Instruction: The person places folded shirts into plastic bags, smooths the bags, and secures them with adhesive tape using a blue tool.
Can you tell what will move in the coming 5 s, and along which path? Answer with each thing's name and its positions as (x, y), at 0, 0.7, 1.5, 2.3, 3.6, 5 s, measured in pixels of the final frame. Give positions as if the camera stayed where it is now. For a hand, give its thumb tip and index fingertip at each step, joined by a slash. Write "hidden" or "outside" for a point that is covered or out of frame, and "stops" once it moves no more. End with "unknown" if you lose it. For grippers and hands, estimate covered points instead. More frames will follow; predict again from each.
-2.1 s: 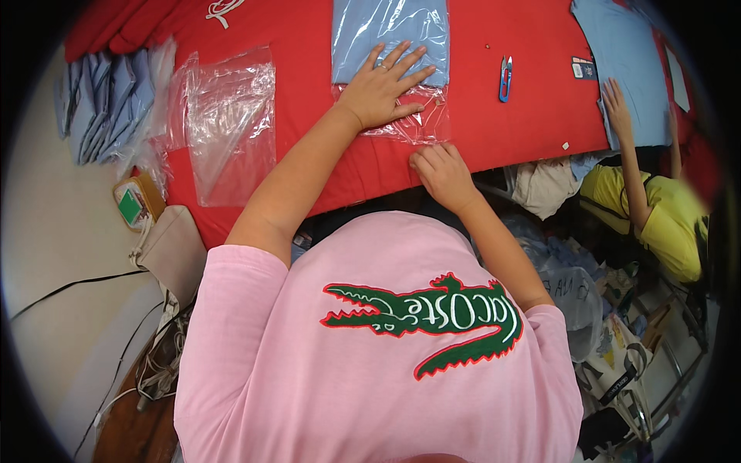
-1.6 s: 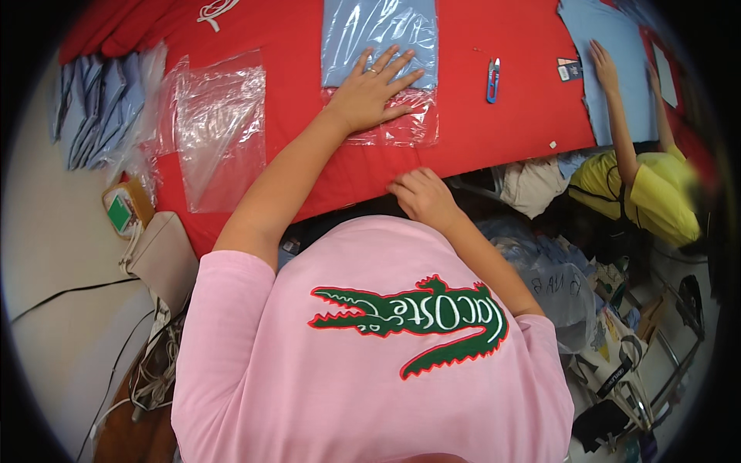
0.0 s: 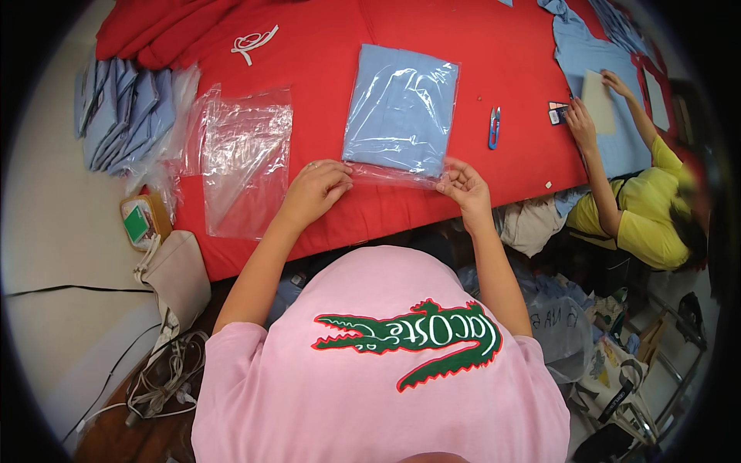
left hand: (347, 185)/(348, 179) (387, 176)/(385, 169) (368, 172)/(374, 147) (406, 169)/(423, 149) (379, 138)/(382, 151) (415, 132)/(419, 99)
right hand: (440, 187)/(441, 175) (413, 215)/(411, 206) (389, 142)/(392, 137) (453, 220)/(445, 199) (457, 155)/(448, 156) (415, 148)/(425, 119)

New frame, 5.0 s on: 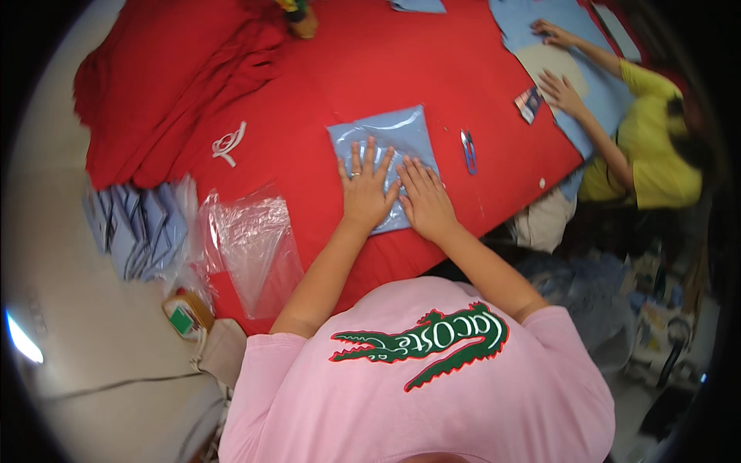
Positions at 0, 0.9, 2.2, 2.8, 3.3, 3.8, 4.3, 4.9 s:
folded blue shirt in clear plastic bag: (386, 166) (369, 185) (364, 199) (377, 208) (459, 264) (603, 348) (611, 404) (642, 362)
large translucent plastic sack with black writing: (570, 295) (570, 295) (570, 295) (570, 295) (570, 295) (570, 295) (565, 310) (590, 357)
left hand: (398, 181)/(391, 148) (400, 204)/(399, 203) (453, 328)/(460, 317) (444, 341)/(448, 336) (365, 288)/(369, 288) (476, 259)/(474, 256) (601, 282)/(607, 245) (640, 348)/(637, 346)
right hand: (402, 197)/(402, 166) (425, 204)/(397, 191) (410, 184)/(380, 193) (431, 194)/(397, 202) (481, 255)/(471, 238) (567, 354)/(566, 344) (590, 395)/(591, 394) (604, 371)/(602, 373)

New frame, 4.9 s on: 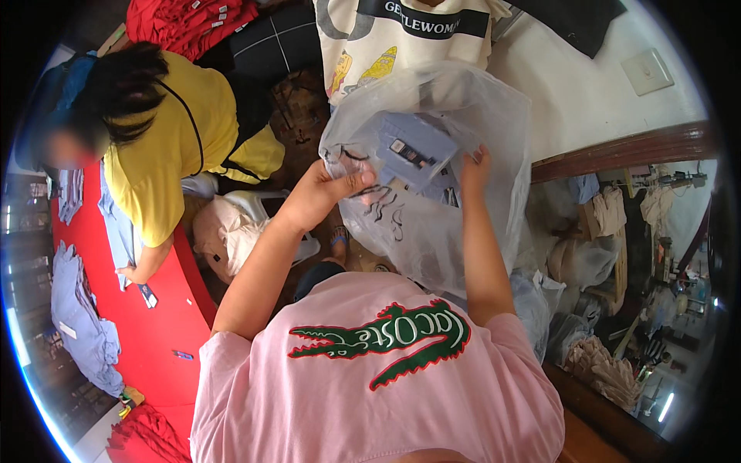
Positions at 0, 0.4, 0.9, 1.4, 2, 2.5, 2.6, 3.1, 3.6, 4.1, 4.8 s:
clear plastic bag: outside outside outside outside (235, 423) (234, 428) (231, 432) (217, 420) (217, 415) (217, 431) (205, 387)
clear plastic bag: hidden hidden hidden (271, 458) (243, 415) (243, 416) (240, 422) (273, 428) (275, 430) (278, 444) (274, 445)
large translucent plastic sack with black writing: (434, 185) (450, 174) (425, 193) hidden hidden hidden hidden hidden hidden hidden hidden
left hand: (369, 178)/(372, 173) (433, 78)/(437, 81) (251, 369)/(252, 359) (270, 451)/(270, 454) (248, 422)/(244, 420) (240, 423)/(240, 416) (239, 423)/(239, 418) (250, 444)/(252, 439) (255, 446)/(255, 442) (248, 424)/(243, 437) (265, 428)/(245, 437)
right hand: (469, 149)/(476, 146) (390, 265)/(378, 252) (398, 229)/(399, 218) (236, 338)/(229, 332) (206, 391)/(199, 384) (209, 415)/(213, 415) (199, 419)/(204, 421) (182, 394)/(185, 392) (168, 379)/(158, 381) (215, 406)/(215, 409) (149, 366)/(153, 366)

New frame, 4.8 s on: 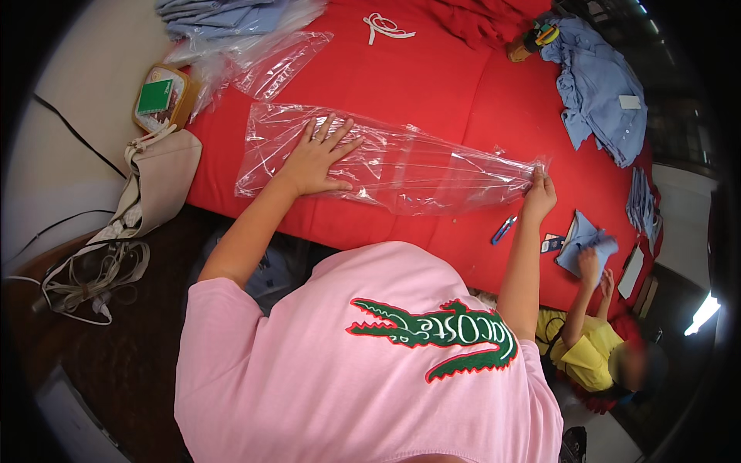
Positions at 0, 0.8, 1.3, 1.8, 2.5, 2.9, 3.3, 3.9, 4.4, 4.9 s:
clear plastic bag: (457, 176) (445, 200) (409, 209) (492, 237) (485, 208) (468, 206) (511, 318) (492, 325) (438, 312) (467, 310)
clear plastic bag: (307, 153) (307, 153) (293, 141) (287, 133) (290, 149) stops
left hand: (352, 189)/(362, 138) (398, 170)/(405, 134) (377, 175)/(395, 135) (334, 93)/(313, 64) (406, 174)/(399, 151) (418, 168)/(412, 150) (439, 283)/(458, 265) (429, 288)/(438, 267) (394, 295)/(394, 298) (407, 295)/(424, 290)
right hand: (540, 168)/(533, 169) (459, 173)/(472, 164) (449, 239)/(454, 247) (523, 275)/(520, 279) (433, 223)/(431, 207) (494, 234)/(500, 223) (482, 274)/(506, 229) (474, 289)/(468, 285) (431, 309)/(428, 289) (450, 290)/(457, 267)

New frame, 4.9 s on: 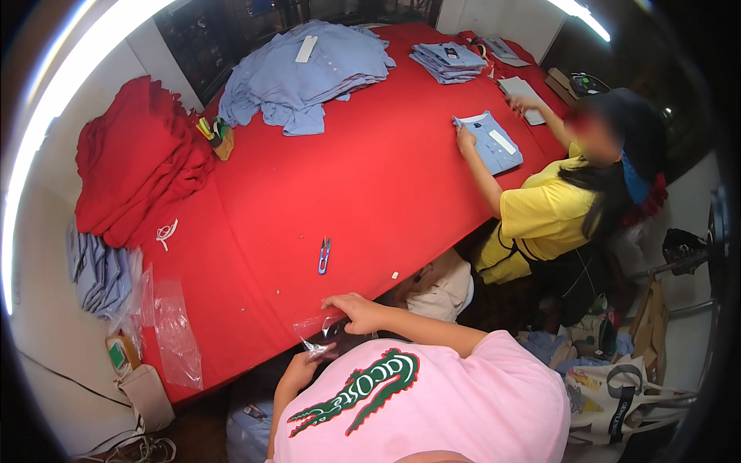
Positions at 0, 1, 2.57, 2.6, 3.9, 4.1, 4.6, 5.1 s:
clear plastic bag: (324, 333) (326, 335) (305, 347) (304, 347) (338, 351) (340, 350) (307, 362) (273, 373)
folded light blue shirt with hang tag: (490, 142) (490, 142) (490, 142) (490, 142) (312, 143) (295, 152) (246, 298) (249, 318)
left hand: (323, 361)/(334, 346) (300, 344)/(303, 341) (274, 312)/(273, 300) (275, 300)/(278, 289) (304, 155)/(299, 155) (285, 172)/(275, 161) (237, 329)/(228, 313) (246, 361)/(226, 341)
right hand: (348, 326)/(327, 307) (337, 325)/(331, 320) (325, 327)/(321, 327) (325, 330)/(321, 329) (373, 338)/(370, 338) (372, 337)/(370, 337) (343, 348)/(340, 348) (291, 353)/(288, 357)

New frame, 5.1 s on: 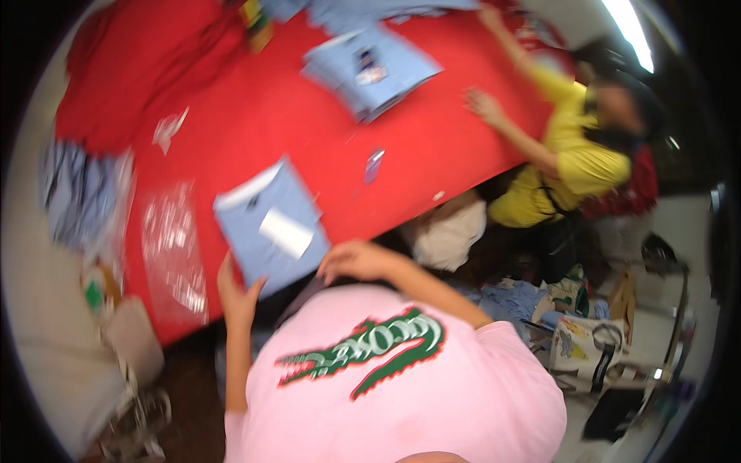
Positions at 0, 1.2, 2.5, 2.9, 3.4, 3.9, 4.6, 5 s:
clear plastic bag: (303, 295) (308, 293) (310, 272) (296, 276) (297, 268) (297, 268) (296, 266) (308, 262)
left hand: (260, 283)/(236, 259) (283, 289)/(290, 298) (282, 287)/(285, 286) (255, 292)/(253, 289) (248, 259)/(253, 258) (250, 267)/(250, 266) (247, 265)/(243, 263) (262, 238)/(252, 219)
right hand: (328, 270)/(322, 275) (338, 266)/(338, 262) (332, 228)/(325, 227) (313, 236)/(308, 235) (306, 226)/(316, 223) (299, 215)/(309, 203) (330, 234)/(330, 227) (331, 234)/(333, 227)

